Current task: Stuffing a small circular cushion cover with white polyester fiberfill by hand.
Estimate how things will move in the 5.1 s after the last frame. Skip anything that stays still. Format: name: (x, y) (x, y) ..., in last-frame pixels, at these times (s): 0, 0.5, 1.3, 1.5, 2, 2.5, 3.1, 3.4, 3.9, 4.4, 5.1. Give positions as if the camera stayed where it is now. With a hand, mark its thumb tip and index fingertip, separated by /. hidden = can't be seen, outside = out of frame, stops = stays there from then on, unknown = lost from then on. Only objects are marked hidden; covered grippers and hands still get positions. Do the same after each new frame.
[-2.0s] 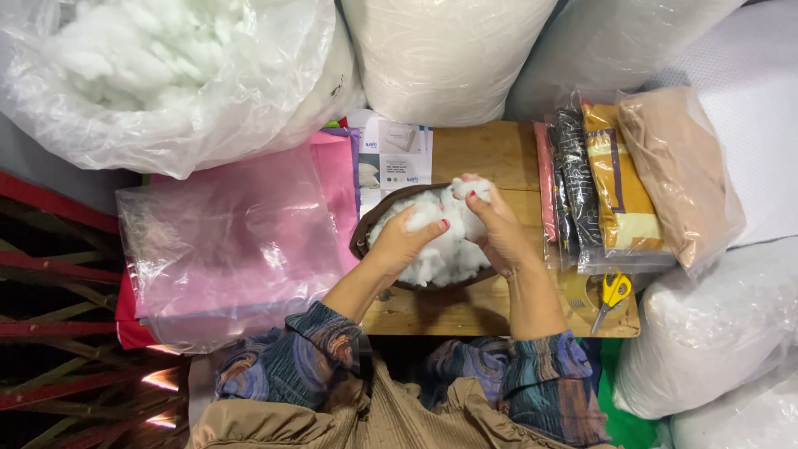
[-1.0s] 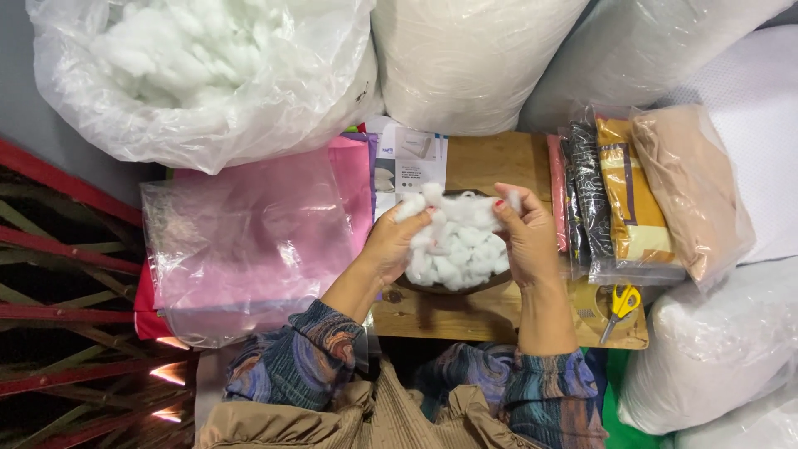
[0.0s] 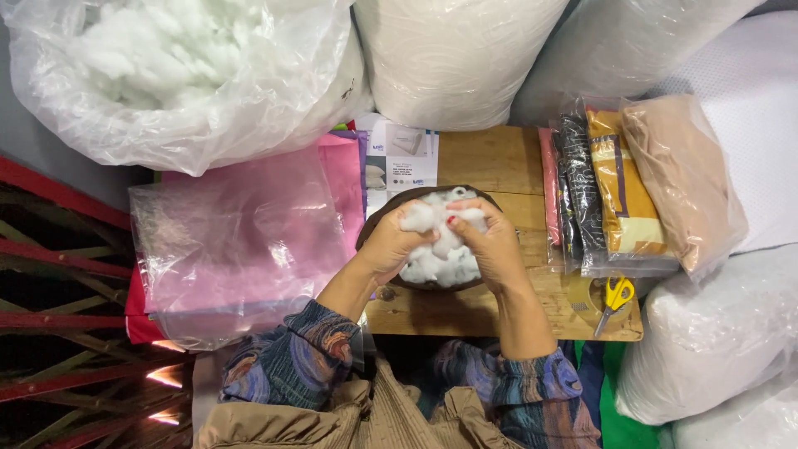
clump of white fiberfill: (443, 218) (448, 215) (445, 218) (438, 225) (437, 235) (445, 232) hidden hidden hidden hidden hidden
small tuft of white fiberfill: hidden hidden hidden hidden hidden hidden hidden hidden (421, 233) (449, 210) (433, 210)
left hand: (443, 237)/(440, 210) (444, 229)/(439, 201) (439, 231)/(435, 208) (427, 230)/(423, 210) (447, 253)/(442, 221) (403, 228)/(407, 217) (409, 247)/(416, 242) (427, 242)/(435, 222) (422, 211)/(429, 203) (418, 206)/(413, 212) (431, 213)/(426, 210)
right hand: (444, 219)/(449, 201) (455, 221)/(471, 193) (455, 232)/(458, 205) (461, 241)/(456, 221) (446, 256)/(444, 245) (492, 246)/(490, 231) (439, 250)/(452, 223) (457, 242)/(458, 217) (433, 249)/(430, 235) (483, 212)/(486, 201) (443, 231)/(438, 202)

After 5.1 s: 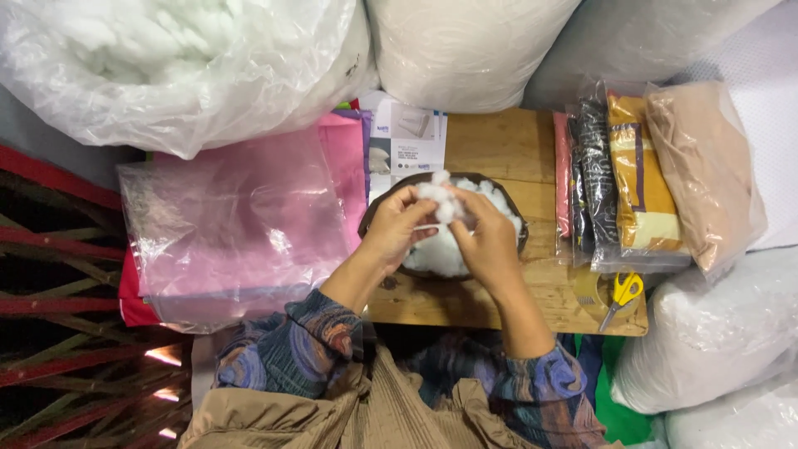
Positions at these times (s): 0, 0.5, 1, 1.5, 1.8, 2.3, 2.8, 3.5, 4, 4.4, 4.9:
small tuft of white fiberfill: (440, 200) (423, 224) hidden hidden hidden hidden hidden hidden hidden hidden hidden
left hand: (437, 202)/(433, 199) (396, 236)/(403, 235) (386, 241)/(386, 238) (429, 239)/(436, 220) (435, 243)/(432, 205) (451, 235)/(444, 206) (465, 251)/(471, 222) (374, 227)/(375, 225) (422, 219)/(424, 206) (431, 250)/(423, 206) (440, 251)/(437, 230)
right hand: (450, 222)/(446, 192) (447, 228)/(432, 207) (402, 250)/(394, 243) (471, 219)/(460, 205) (440, 245)/(447, 212) (470, 222)/(465, 201) (472, 244)/(477, 227) (400, 245)/(387, 226) (445, 212)/(431, 194) (437, 239)/(449, 200) (450, 242)/(448, 217)

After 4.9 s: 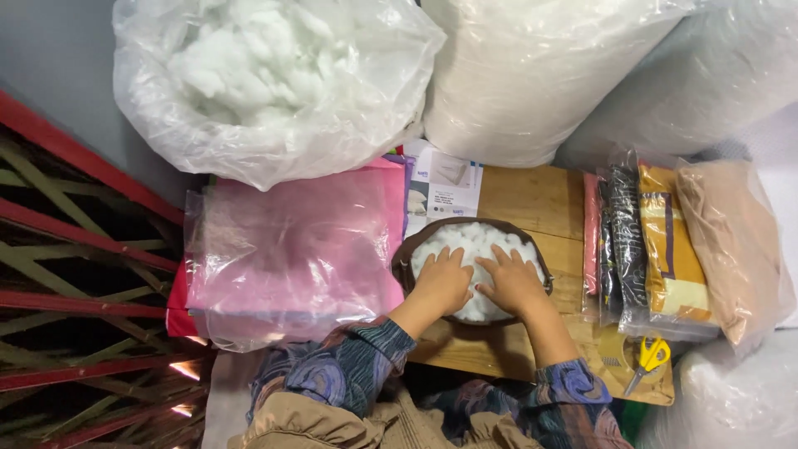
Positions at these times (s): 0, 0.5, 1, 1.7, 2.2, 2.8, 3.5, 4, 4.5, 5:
handful of white fiberfill: hidden hidden hidden (257, 36) outside (288, 38) (320, 5) (269, 43) outside (308, 52)
left hand: (469, 294)/(468, 273) (428, 221)/(431, 198) (201, 83)/(161, 57) (203, 69)/(241, 60) (239, 70)/(295, 81) (282, 88)/(288, 76) (256, 82)/(236, 40) (241, 79)/(216, 41) (270, 74)/(244, 27) (299, 49)/(303, 35)
right hand: (479, 286)/(478, 262) (429, 239)/(422, 220) (268, 70)/(242, 19) (283, 68)/(268, 41) (325, 27)/outside (310, 84)/(311, 40) outside (290, 72)/(266, 50) outside (302, 34)/(291, 12)

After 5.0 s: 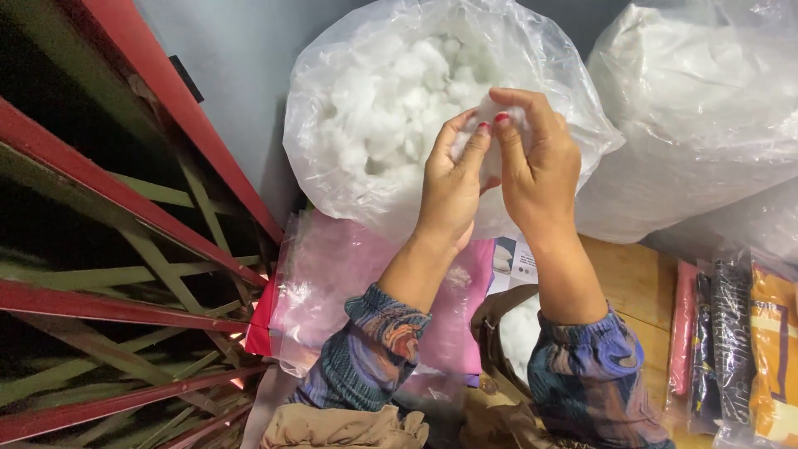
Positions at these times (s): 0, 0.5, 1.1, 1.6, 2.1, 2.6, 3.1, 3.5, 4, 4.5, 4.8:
handful of white fiberfill: (495, 128) (584, 243) (593, 335) (592, 351) (596, 354) (580, 352) (553, 336) (551, 340) (551, 330) (564, 341) (578, 350)
left hand: (485, 124)/(483, 107) (557, 210)/(557, 222) (609, 351)/(603, 334) (593, 356)/(586, 343) (578, 356)/(579, 347) (573, 359)/(577, 341) (549, 337)/(552, 321) (568, 357)/(572, 340) (570, 343)/(571, 330) (577, 355)/(585, 336) (577, 366)/(588, 341)
right hand: (503, 117)/(496, 93) (615, 238)/(625, 209) (625, 334)/(629, 319) (639, 345)/(636, 317) (633, 349)/(637, 338) (593, 361)/(590, 342) (589, 344)/(588, 319) (556, 359)/(548, 341) (535, 362)/(559, 317) (626, 336)/(599, 322) (599, 350)/(596, 329)

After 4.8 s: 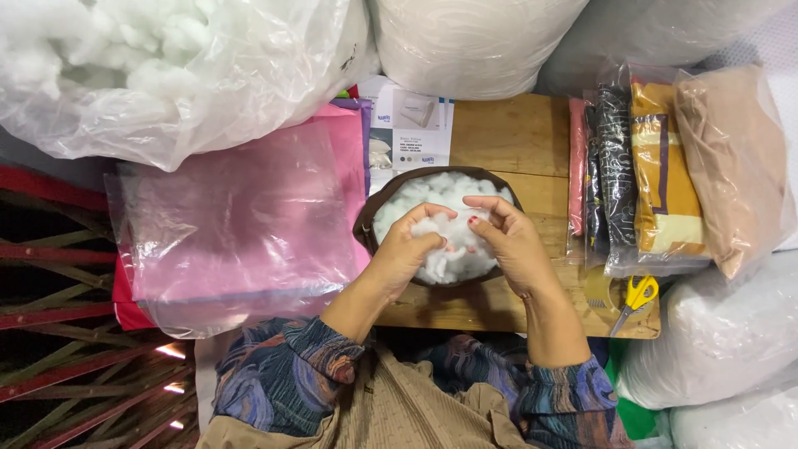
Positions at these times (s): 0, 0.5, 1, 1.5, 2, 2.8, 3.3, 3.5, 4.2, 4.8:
handful of white fiberfill: (449, 228) (464, 220) (465, 212) (459, 211) (454, 223) (451, 223) (454, 208) (415, 203) (426, 213) (445, 217)
left hand: (445, 245)/(454, 216) (432, 240)/(436, 202) (423, 240)/(430, 199) (444, 227)/(440, 204) (457, 244)/(458, 214) (445, 219)/(446, 220) (422, 215)/(419, 194) (424, 216)/(420, 194) (428, 219)/(435, 203) (433, 216)/(433, 213)
right hand: (471, 222)/(469, 200) (506, 215)/(509, 193) (513, 212)/(521, 184) (492, 221)/(500, 186) (461, 236)/(459, 218) (460, 233)/(456, 210) (506, 223)/(508, 180) (484, 246)/(490, 202) (474, 219)/(483, 191) (464, 225)/(462, 211)

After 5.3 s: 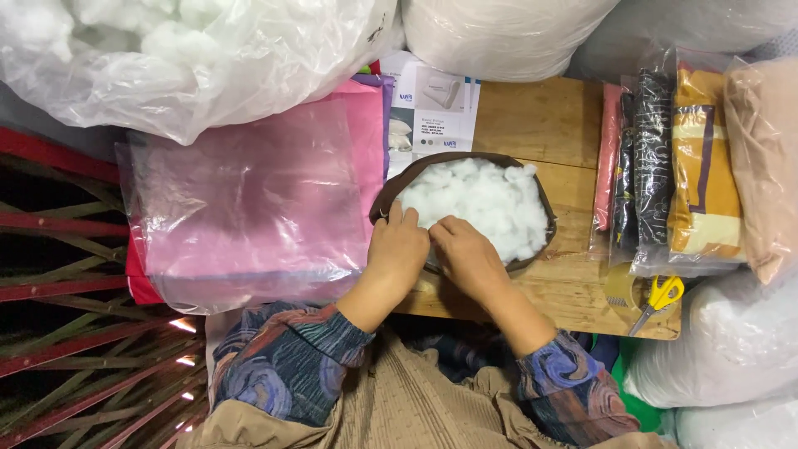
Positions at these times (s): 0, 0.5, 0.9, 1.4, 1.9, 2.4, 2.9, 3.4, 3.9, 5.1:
left hand: (416, 242)/(417, 240) (439, 240)/(437, 228) (437, 255)/(434, 243) (451, 227)/(447, 204) (461, 246)/(451, 193) (461, 225)/(461, 197) (138, 20)/outside outside outside outside
right hand: (445, 254)/(434, 242) (491, 187)/(480, 175) (424, 176)/(422, 185) (502, 196)/(507, 168) (452, 221)/(465, 180) (470, 215)/(463, 176) (166, 39)/outside outside outside outside

